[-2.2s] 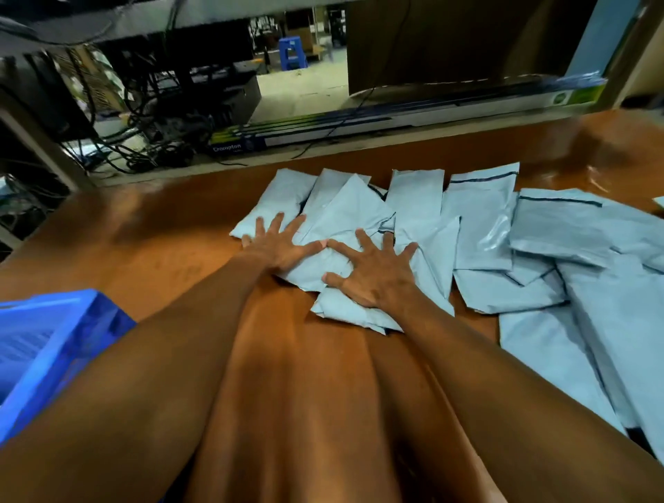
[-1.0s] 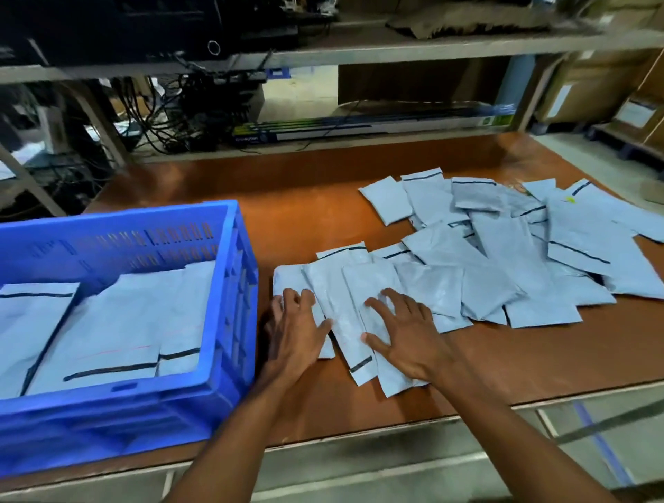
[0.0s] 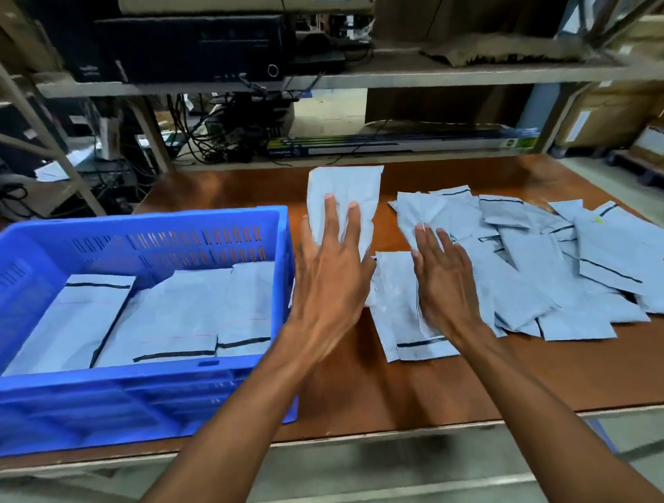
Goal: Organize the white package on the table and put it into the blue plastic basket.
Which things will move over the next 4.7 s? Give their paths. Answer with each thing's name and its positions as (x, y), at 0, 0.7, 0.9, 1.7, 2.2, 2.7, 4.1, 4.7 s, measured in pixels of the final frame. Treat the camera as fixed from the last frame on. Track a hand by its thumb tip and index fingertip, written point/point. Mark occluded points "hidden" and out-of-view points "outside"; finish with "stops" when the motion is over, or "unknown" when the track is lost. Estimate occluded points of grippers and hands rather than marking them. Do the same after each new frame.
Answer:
white package: (340, 228) (83, 304) (109, 330) (84, 316) stops
white package: (427, 249) (88, 298) (121, 325) stops
white package with black stripe: (386, 306) (386, 306) (386, 306) (386, 306) (377, 293) (391, 309) (296, 202) (192, 310)
white package with black stripe: (415, 306) (415, 306) (415, 306) (415, 306) (417, 305) (449, 319) (389, 235) (256, 300)
left hand: (369, 244)/(351, 203) (53, 298)/(64, 279) (75, 338)/(73, 300) (201, 249)/(199, 215) (399, 326)/(393, 299) (402, 310)/(394, 299) (326, 187)/(327, 153) (200, 284)/(198, 269)
right hand: (418, 252)/(419, 232) (90, 291)/(97, 282) (105, 327)/(124, 320) (227, 227)/(224, 206) (428, 304)/(428, 284) (440, 315)/(441, 303) (382, 203)/(380, 177) (231, 296)/(248, 278)

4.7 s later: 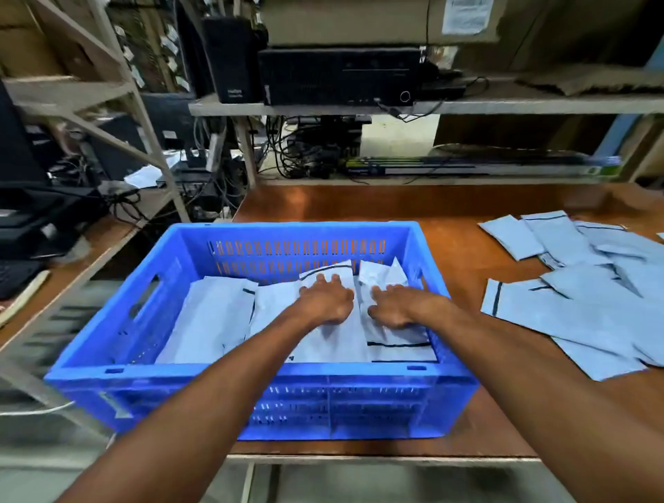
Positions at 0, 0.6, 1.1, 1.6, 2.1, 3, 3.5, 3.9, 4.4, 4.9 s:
white package with black stripe: (539, 309) (539, 309) (593, 317) (489, 331) (468, 342) (426, 192) (202, 297) (208, 320) (198, 308) (198, 308)
white package with black stripe: hidden hidden hidden (594, 318) (547, 344) (505, 223) (259, 294) (273, 325) (260, 314) (260, 314)
left hand: (344, 292)/(332, 277) (352, 329)/(330, 276) (578, 303)/(562, 278) (526, 320)/(502, 302) (512, 340)/(482, 308) (462, 215)/(465, 163) (214, 298)/(215, 269) (218, 344)/(222, 287) (430, 244)/(429, 214) (652, 332)/(622, 301)
right hand: (370, 306)/(376, 290) (403, 350)/(360, 290) (570, 298)/(565, 286) (544, 333)/(541, 338) (532, 346)/(521, 318) (511, 216)/(501, 190) (247, 294)/(254, 291) (246, 346)/(264, 339) (458, 223)/(448, 214) outside

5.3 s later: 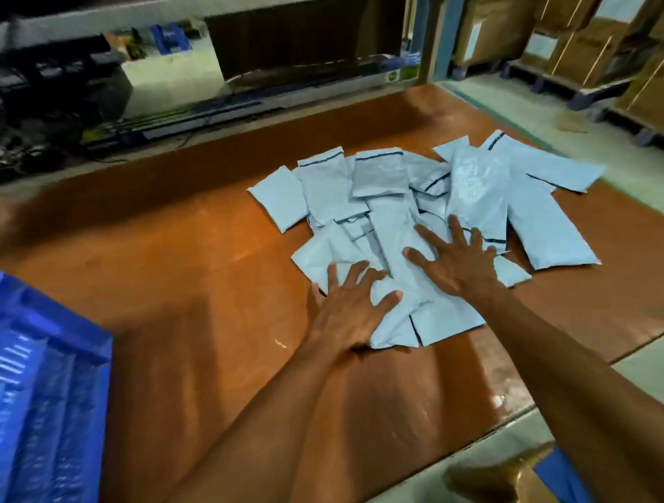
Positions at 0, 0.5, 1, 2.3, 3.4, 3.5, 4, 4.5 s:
white package: (353, 288) (207, 355) (204, 376) outside outside stops
white package: hidden (287, 346) (258, 381) outside outside stops
white package: hidden hidden (344, 347) (344, 347) (344, 347) (302, 342) (286, 346) (225, 375)
white package with black stripe: (477, 199) (346, 246) (346, 246) (346, 246) (346, 246) (346, 246) (344, 253) (290, 367)
left hand: (398, 291)/(383, 270) (234, 380)/(214, 336) (229, 404)/(205, 356) outside (162, 426)/(166, 339) (266, 417)/(260, 351) (288, 371)/(273, 324) (230, 399)/(202, 347)
right hand: (406, 252)/(420, 226) (277, 352)/(282, 307) (246, 395)/(242, 353) outside (219, 304)/(228, 281) (303, 317)/(308, 293) (321, 292)/(323, 265) (243, 388)/(260, 348)

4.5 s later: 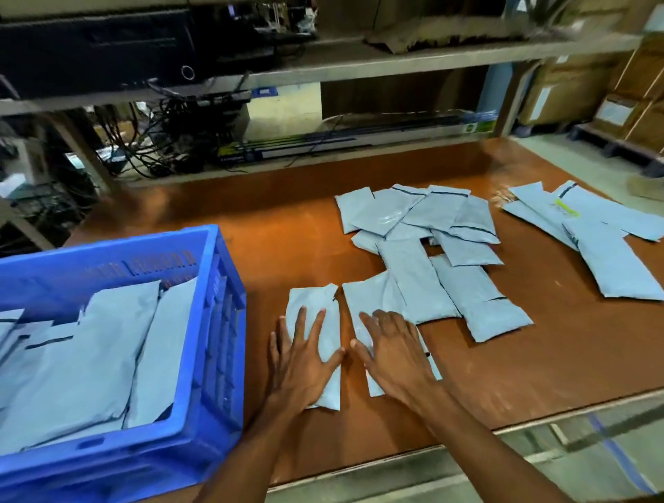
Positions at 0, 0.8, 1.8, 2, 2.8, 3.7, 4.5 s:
white package: (314, 345) (316, 325) outside outside outside stops
white package with black stripe: (389, 332) (365, 313) (21, 371) (28, 370) (2, 380) stops
white package: (417, 280) (417, 280) (417, 280) (417, 280) (417, 280) (390, 293) (289, 281)
white package: (480, 298) (480, 298) (480, 298) (480, 298) (480, 298) (464, 301) (358, 290)
left hand: (344, 344)/(321, 306) (339, 336)/(321, 297) outside outside (329, 291)/(332, 273) (421, 309)/(400, 301) (309, 291)/(297, 257)
right hand: (355, 338)/(361, 318) (355, 313)/(354, 290) outside/(18, 357) outside/(32, 381) (405, 308)/(392, 301) (435, 310)/(440, 281) (349, 289)/(351, 254)

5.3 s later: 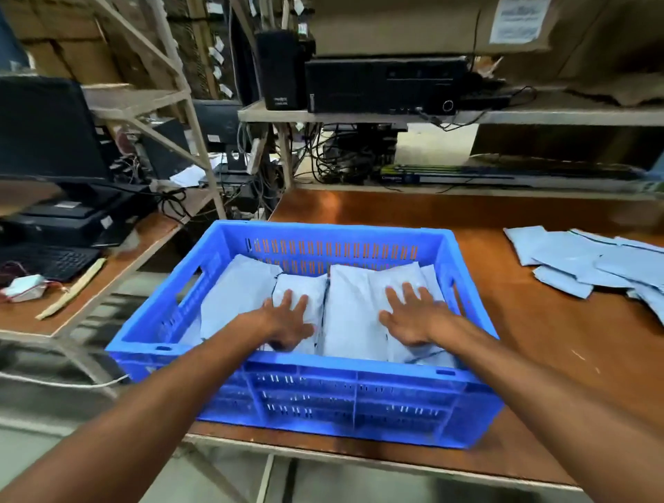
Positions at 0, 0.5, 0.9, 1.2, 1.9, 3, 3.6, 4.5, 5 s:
white package with black stripe: (565, 251) (565, 251) (565, 251) (565, 251) (584, 246) (521, 298) (511, 314) (527, 317) (432, 191)
white package with black stripe: (637, 261) (637, 261) (637, 261) (637, 261) (637, 261) (576, 307) (586, 324) (610, 329) (527, 212)
small white package: (525, 244) (525, 244) (525, 244) (525, 244) (538, 242) (492, 307) (499, 318) stops
small white package: (563, 280) (563, 280) (563, 280) (563, 280) (550, 288) (511, 382) stops
white package with black stripe: outside outside outside outside outside (609, 328) (607, 327) stops
white package: outside outside outside outside outside (627, 390) (635, 389) (645, 389) (645, 389)
white package with yellow logo: outside outside outside outside outside outside (654, 308) stops
left hand: (300, 325)/(305, 303) (332, 276)/(327, 254) (615, 287)/(599, 267) (640, 316)/(617, 291) (620, 256)/(590, 233) (565, 335)/(537, 309) (535, 335)/(516, 314) (540, 331)/(534, 308) (446, 217)/(440, 180)
right hand: (382, 310)/(389, 281) (403, 285)/(413, 274) outside/(653, 279) outside outside (638, 323)/(623, 303) (622, 345)/(608, 335) (596, 332)/(582, 311) (513, 218)/(492, 199)

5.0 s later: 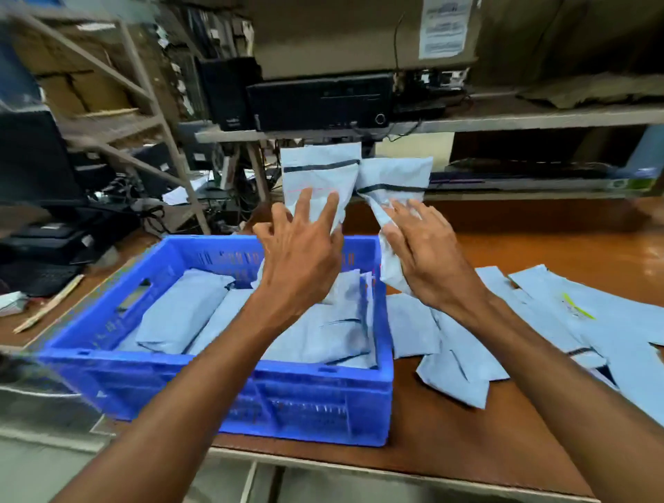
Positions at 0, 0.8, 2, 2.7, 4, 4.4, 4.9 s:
white package with black stripe: (316, 202) (193, 304) (187, 299) stops
white package with black stripe: (396, 218) (226, 315) (246, 319) (246, 319) hidden hidden hidden
small white package: (412, 325) (412, 325) (412, 325) (431, 339) (228, 289) (229, 316) (230, 323)
white package: (469, 347) (469, 347) (469, 347) (497, 358) (270, 275) (283, 315) (292, 318)
small white package: (452, 379) hidden (458, 379) (471, 370) stops
left hand: (335, 225)/(332, 191) (195, 303)/(201, 279) (491, 365)/(479, 340) (447, 344)/(417, 319) (235, 287)/(236, 262) (251, 305)/(251, 274) (270, 280)/(268, 255)
right hand: (388, 224)/(384, 207) (199, 312)/(229, 293) (548, 362)/(530, 349) (491, 362)/(488, 338) (269, 276)/(268, 276) (260, 286)/(276, 277) (291, 269)/(303, 256)

